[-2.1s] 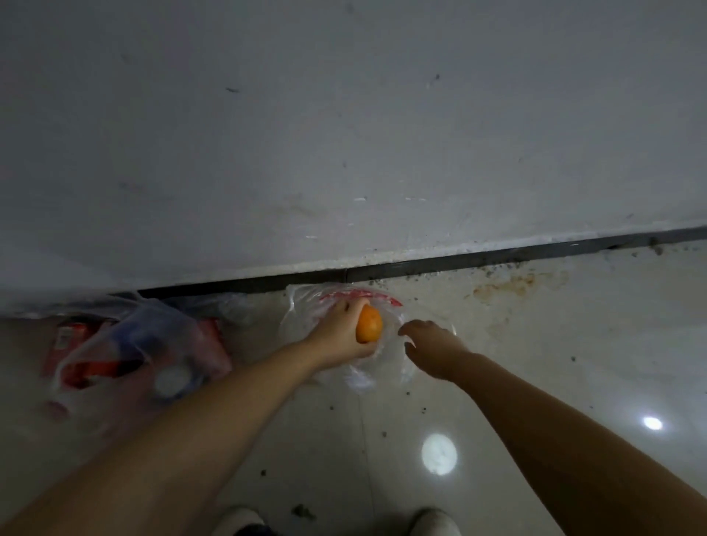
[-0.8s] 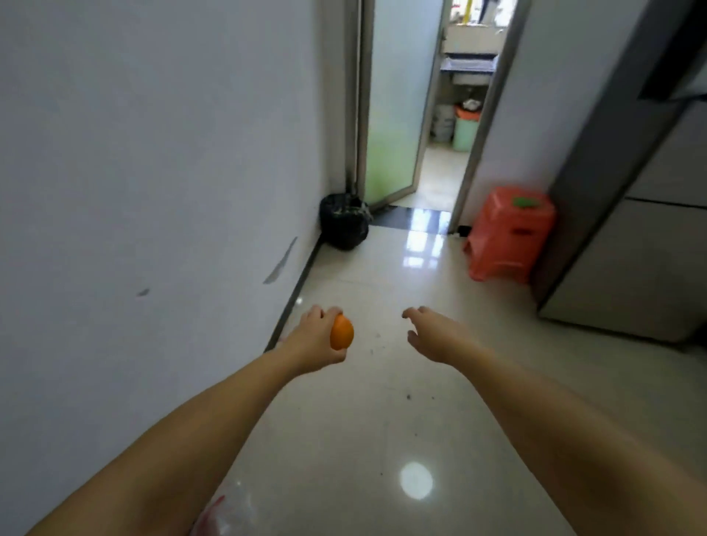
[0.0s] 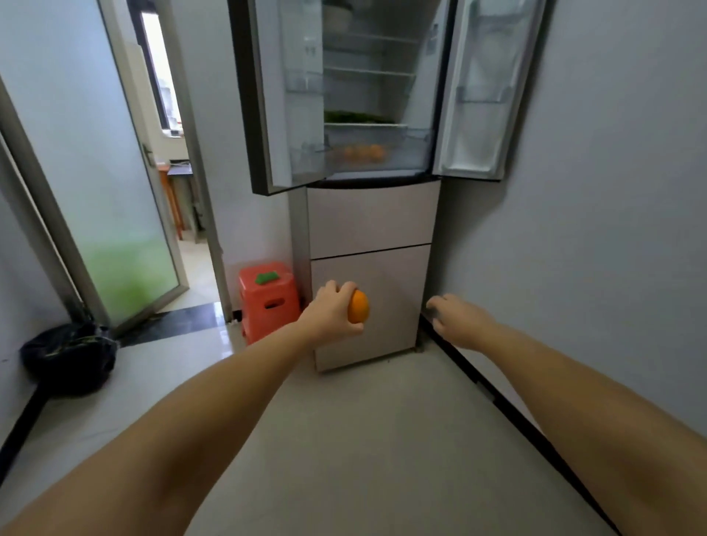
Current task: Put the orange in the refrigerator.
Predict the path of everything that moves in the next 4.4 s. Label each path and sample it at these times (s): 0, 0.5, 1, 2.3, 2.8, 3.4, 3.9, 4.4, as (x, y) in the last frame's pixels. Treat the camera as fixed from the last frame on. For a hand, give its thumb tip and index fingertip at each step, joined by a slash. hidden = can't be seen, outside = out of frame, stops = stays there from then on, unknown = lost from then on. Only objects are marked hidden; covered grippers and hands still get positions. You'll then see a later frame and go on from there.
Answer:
orange: (356, 306) (387, 188) (395, 151) hidden (348, 155) stops
left hand: (363, 326)/(357, 290) (392, 203)/(387, 180) (398, 162)/(391, 145) unknown
right hand: (434, 317)/(431, 306) (431, 199)/(428, 191) (425, 157)/(421, 152) (343, 131)/(336, 124) (344, 133)/(336, 125) (375, 122)/(382, 130) (397, 123)/(394, 127) (383, 121)/(378, 119)

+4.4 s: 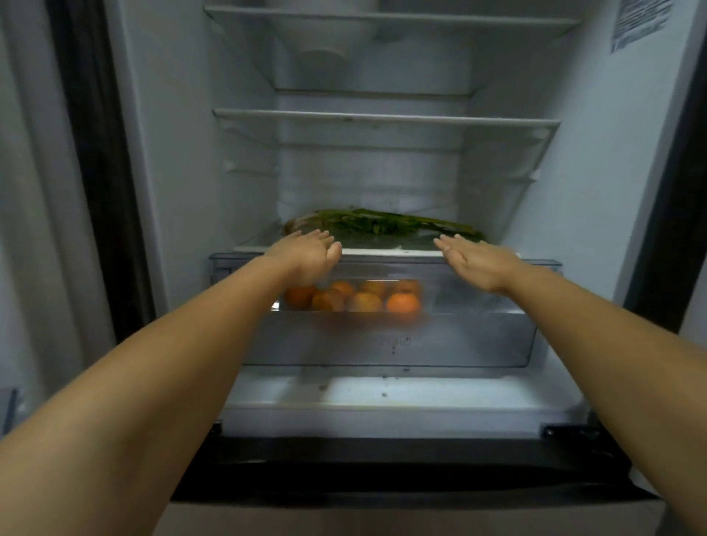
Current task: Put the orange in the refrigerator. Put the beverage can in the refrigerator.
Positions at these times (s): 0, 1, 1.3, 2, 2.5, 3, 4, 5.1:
clear plastic fridge drawer: (387, 313) (400, 312) (405, 361) stops
left hand: (337, 244)/(333, 236) (292, 289)/(287, 275) (219, 535)/(224, 494) unknown
right hand: (446, 248)/(435, 238) (360, 299)/(348, 272) (294, 456)/(270, 421) unknown

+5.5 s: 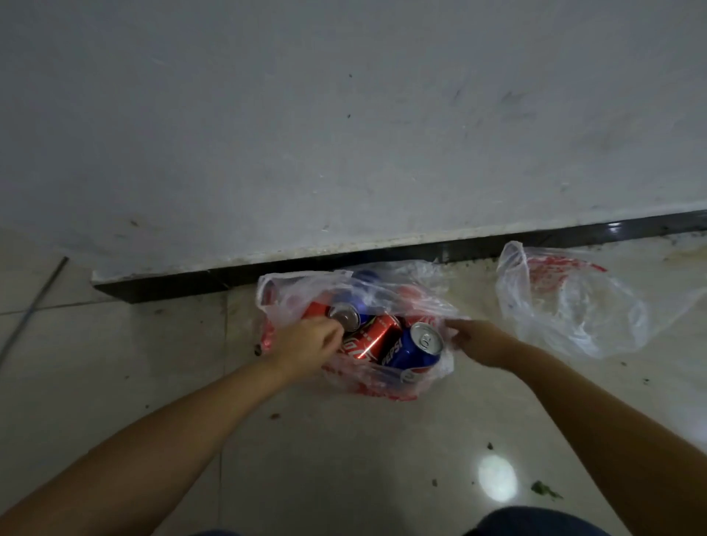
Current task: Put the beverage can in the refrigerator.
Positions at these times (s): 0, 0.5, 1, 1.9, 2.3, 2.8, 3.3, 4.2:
blue Pepsi can: (348, 308) (363, 291) (356, 298) (314, 212) hidden hidden hidden hidden
blue Pepsi can: (412, 348) (412, 348) (403, 352) (526, 250) hidden hidden hidden hidden
left hand: (345, 327)/(336, 336) (381, 313)/(352, 266) (361, 318)/(348, 271) (260, 189)/(318, 219) unknown
right hand: (459, 338)/(441, 322) (410, 292)/(409, 290) (402, 376)/(393, 321) (475, 291)/(502, 226) unknown

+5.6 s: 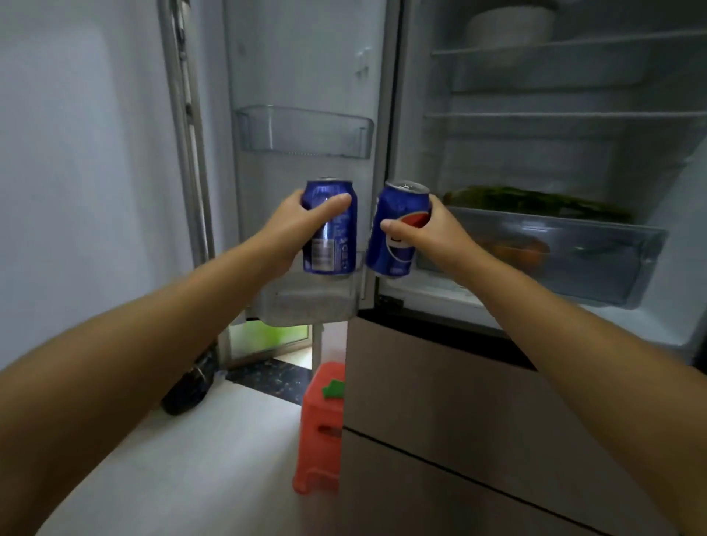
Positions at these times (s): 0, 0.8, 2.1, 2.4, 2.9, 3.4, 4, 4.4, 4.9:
blue Pepsi can: (329, 227) (287, 277) (273, 278) stops
blue Pepsi can: (398, 229) (331, 269) (326, 277) stops
left hand: (346, 199)/(335, 195) (315, 263)/(295, 238) outside unknown
right hand: (382, 226)/(400, 200) (314, 262)/(332, 236) outside/(75, 535) outside unknown

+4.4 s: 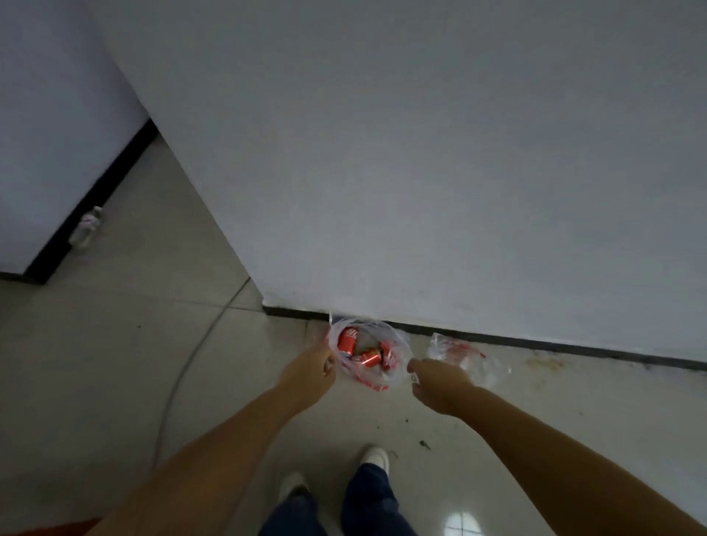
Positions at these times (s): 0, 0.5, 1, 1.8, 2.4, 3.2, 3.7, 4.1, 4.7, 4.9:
red cola can: (348, 340) (348, 340) (352, 340) (348, 340) (374, 283) outside hidden hidden hidden hidden
red cola can: (369, 358) (369, 358) (366, 355) (377, 346) (437, 313) outside hidden hidden hidden hidden
left hand: (331, 366)/(330, 363) (348, 351)/(346, 352) (357, 334)/(351, 329) (359, 343)/(344, 322) (392, 289)/(376, 260) outside unknown
right hand: (413, 379)/(406, 360) (380, 363)/(373, 360) (365, 363)/(357, 350) (363, 346)/(383, 331) (417, 306)/(452, 298) unknown

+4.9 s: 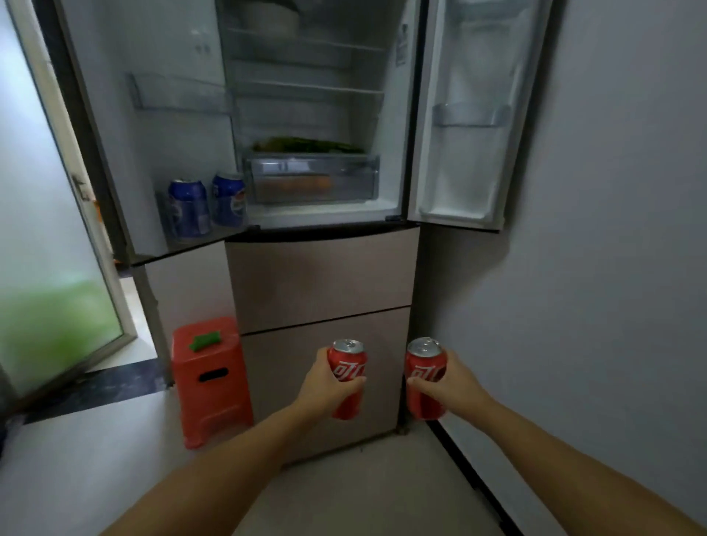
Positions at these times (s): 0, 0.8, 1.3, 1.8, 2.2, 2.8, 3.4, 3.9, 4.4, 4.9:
red cola can: (347, 379) (266, 104) (164, 37) (157, 66) (167, 67) (167, 67) hidden hidden hidden hidden
red cola can: (426, 379) (315, 104) (220, 43) (201, 75) (204, 77) (204, 77) hidden hidden hidden hidden
left hand: (365, 380)/(340, 349) (285, 110)/(263, 79) (191, 42)/(152, 9) (184, 63)/(130, 22) (185, 69)/(124, 18) (228, 182)/(208, 176) (288, 422)/(271, 439) outside unknown
right hand: (407, 384)/(425, 353) (301, 106)/(310, 83) (199, 33)/(199, 17) (184, 60)/(183, 47) (221, 63)/(221, 48) (248, 202)/(237, 183) (296, 381)/(274, 380) outside unknown

